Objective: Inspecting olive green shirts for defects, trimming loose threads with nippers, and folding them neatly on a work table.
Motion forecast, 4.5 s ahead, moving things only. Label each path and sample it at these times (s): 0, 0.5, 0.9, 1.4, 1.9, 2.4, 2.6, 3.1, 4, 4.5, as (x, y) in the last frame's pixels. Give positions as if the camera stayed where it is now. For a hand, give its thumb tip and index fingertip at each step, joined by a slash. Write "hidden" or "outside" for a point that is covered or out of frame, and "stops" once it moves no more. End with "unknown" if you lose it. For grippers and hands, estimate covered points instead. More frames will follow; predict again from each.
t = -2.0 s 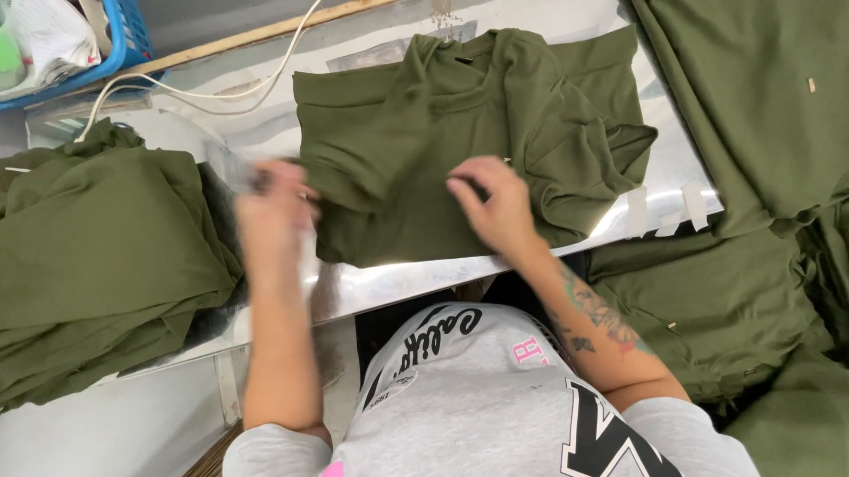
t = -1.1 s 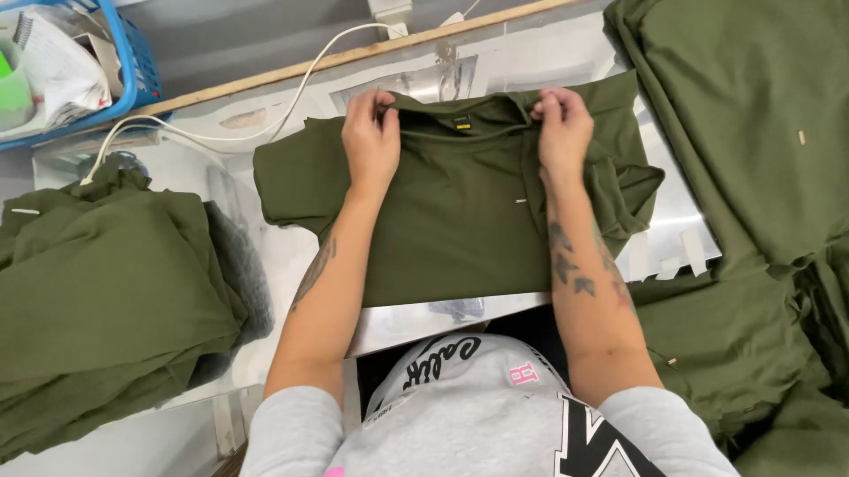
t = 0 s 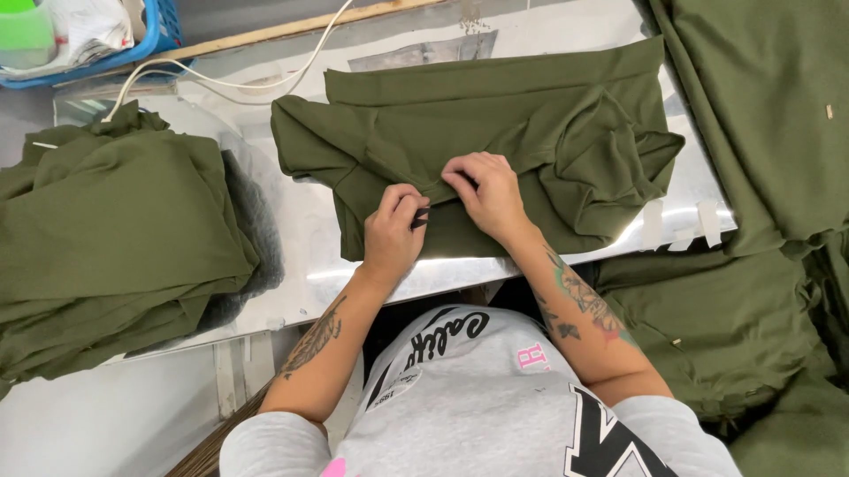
black thread nippers: (419, 216) (426, 196) (426, 183) (414, 202) (423, 202) (423, 205) (423, 203) (423, 201) (392, 167) (411, 155)
left hand: (423, 204)/(425, 207) (422, 201)/(426, 177) (418, 193)/(425, 175) (437, 206)/(424, 175) (420, 211)/(419, 188) (419, 213)/(418, 191) (420, 212)/(419, 189) (423, 211)/(420, 189) (408, 160)/(405, 159) (427, 152)/(419, 148)
right hand: (445, 174)/(446, 175) (453, 177)/(453, 180) (449, 200)/(456, 206) (455, 207)/(458, 203) (448, 191)/(464, 183) (448, 193)/(464, 182) (448, 193)/(464, 182) (448, 193)/(463, 182) (431, 150)/(428, 135) (430, 147)/(431, 122)

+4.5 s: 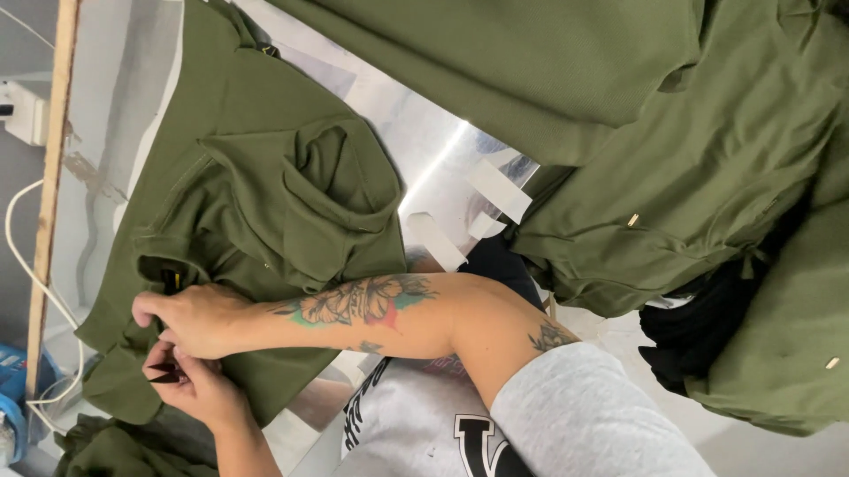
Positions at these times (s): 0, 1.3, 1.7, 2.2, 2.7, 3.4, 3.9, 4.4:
olive green shirt: (252, 219) (250, 215) (246, 206) (258, 216) (202, 305) (180, 332) (160, 387) (167, 381)
black thread nippers: (166, 374) (166, 369) (169, 366) (143, 372) (171, 360) (116, 394) (190, 465) (238, 452)
left hand: (178, 351)/(174, 345) (175, 347)/(177, 342) (181, 348)/(167, 344) (150, 344)/(167, 340) (168, 347)/(149, 339) (121, 372)/(109, 367) (193, 447)/(178, 453) (223, 436)/(221, 438)
right hand: (177, 342)/(151, 322) (175, 334)/(153, 320) (161, 323)/(148, 316) (166, 291)/(103, 253) (131, 230)/(127, 225) (236, 337)/(227, 311) (244, 369)/(253, 364) (242, 390)/(252, 383)

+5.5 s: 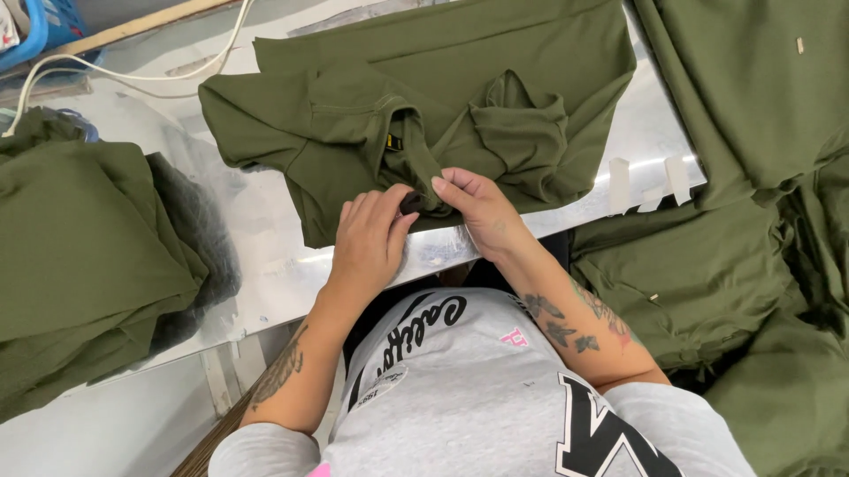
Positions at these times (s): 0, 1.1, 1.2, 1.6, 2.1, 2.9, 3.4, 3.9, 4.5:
black thread nippers: (409, 204) (383, 219) (386, 222) (377, 208) (391, 221) (407, 200) (387, 200) (394, 215) (391, 194)
left hand: (412, 212)/(411, 192) (405, 207)/(410, 201) (405, 205)/(411, 200) (404, 206)/(404, 203) (404, 216)/(405, 212) (410, 207)/(409, 192) (401, 202)/(397, 182) (412, 196)/(413, 190) (420, 190)/(420, 181)
right hand: (432, 180)/(428, 186) (421, 185)/(422, 193) (418, 188)/(420, 193) (418, 191)/(421, 199) (420, 195)/(420, 200) (424, 190)/(420, 195) (425, 189)/(421, 193) (426, 191)/(423, 192) (433, 182)/(435, 171)

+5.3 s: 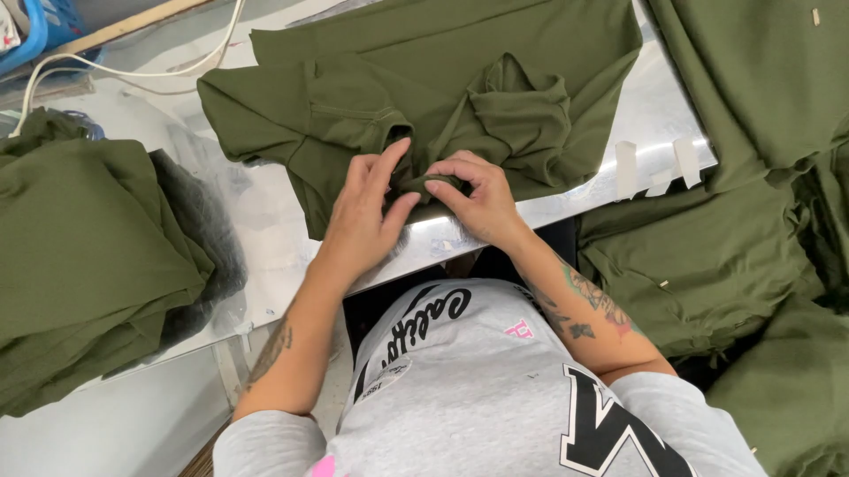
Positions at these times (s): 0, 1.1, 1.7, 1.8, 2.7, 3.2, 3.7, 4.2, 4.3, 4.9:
black thread nippers: (391, 197) (419, 194) (422, 192) (423, 192) (427, 191) (393, 187) (390, 220) (400, 227) (404, 226) (400, 219)
left hand: (410, 197)/(407, 151) (408, 198)/(421, 177) (411, 198)/(422, 177) (411, 197)/(423, 176) (415, 195)/(426, 174) (404, 188)/(404, 155) (414, 197)/(417, 189) (416, 199)/(417, 193) stops
right hand: (428, 183)/(427, 176) (423, 193)/(423, 184) (424, 192)/(424, 184) (424, 192)/(425, 184) (424, 190)/(426, 183) (423, 189)/(425, 181) (423, 195)/(429, 181) (427, 193)/(439, 171) (427, 196)/(439, 174) (428, 196)/(449, 172)

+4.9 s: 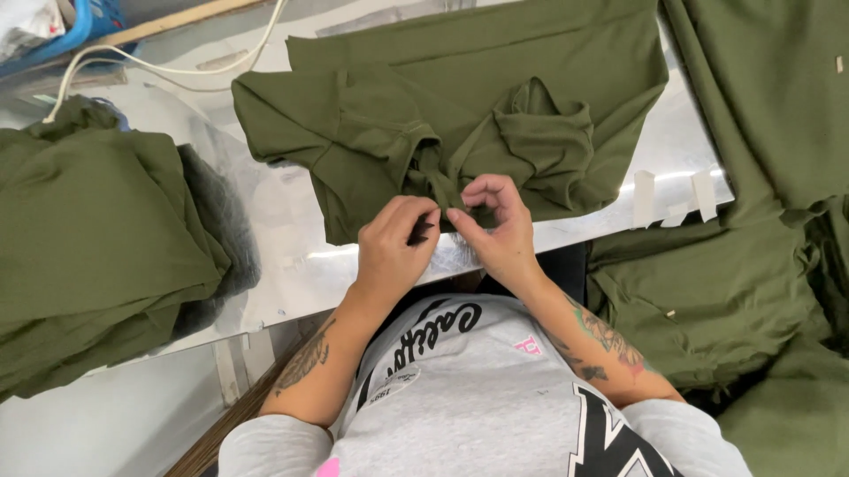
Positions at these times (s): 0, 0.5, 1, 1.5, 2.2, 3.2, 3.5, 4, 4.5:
black thread nippers: (421, 231) (410, 227) (421, 226) (426, 213) (424, 209) (419, 230) (438, 212) (426, 216) (415, 216)
left hand: (431, 212)/(436, 212) (431, 213)/(436, 209) (433, 216)/(434, 214) (431, 221)/(434, 193) (435, 217)/(434, 196) (447, 237)/(446, 224) (445, 224)/(443, 205) (446, 218)/(435, 193) (441, 204)/(437, 195)
right hand: (449, 210)/(472, 188) (454, 209)/(481, 190) (454, 212)/(479, 200) (460, 206)/(485, 193) (464, 206)/(484, 190) (462, 204)/(483, 188) (468, 202)/(487, 184) (461, 199)/(474, 172) (451, 198)/(471, 170)

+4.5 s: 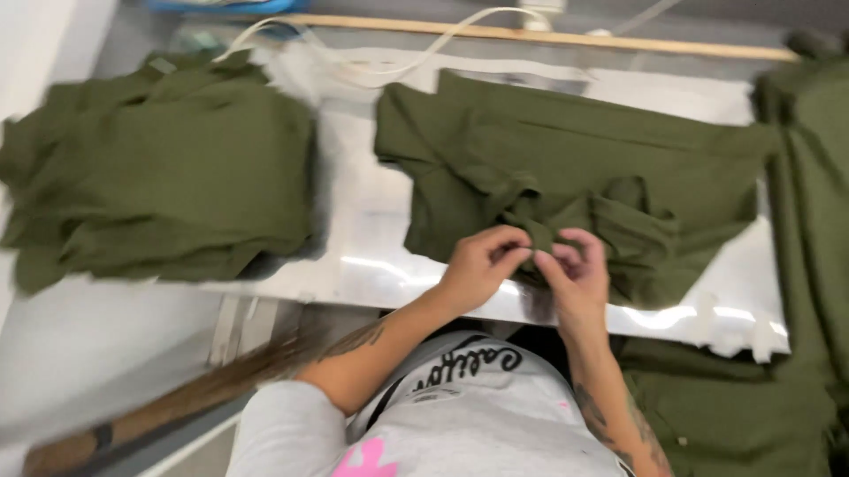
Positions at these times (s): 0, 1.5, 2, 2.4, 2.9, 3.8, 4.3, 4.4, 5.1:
black thread nippers: (501, 253) (535, 253) (535, 257) (536, 250) (545, 259) (516, 269) (488, 248) (499, 251) (510, 250)
left hand: (529, 251)/(529, 243) (539, 267)/(552, 235) (535, 262)/(547, 246) (535, 260)/(547, 242) (541, 265)/(553, 251) (525, 258)/(532, 260) (525, 261)/(529, 260) (531, 250)/(540, 246) (540, 279)/(545, 276)
right hand: (536, 250)/(562, 232) (566, 248)/(555, 247) (560, 250)/(549, 252) (564, 254)/(553, 254) (564, 255)/(552, 256) (536, 257)/(539, 260) (559, 246)/(553, 250) stops

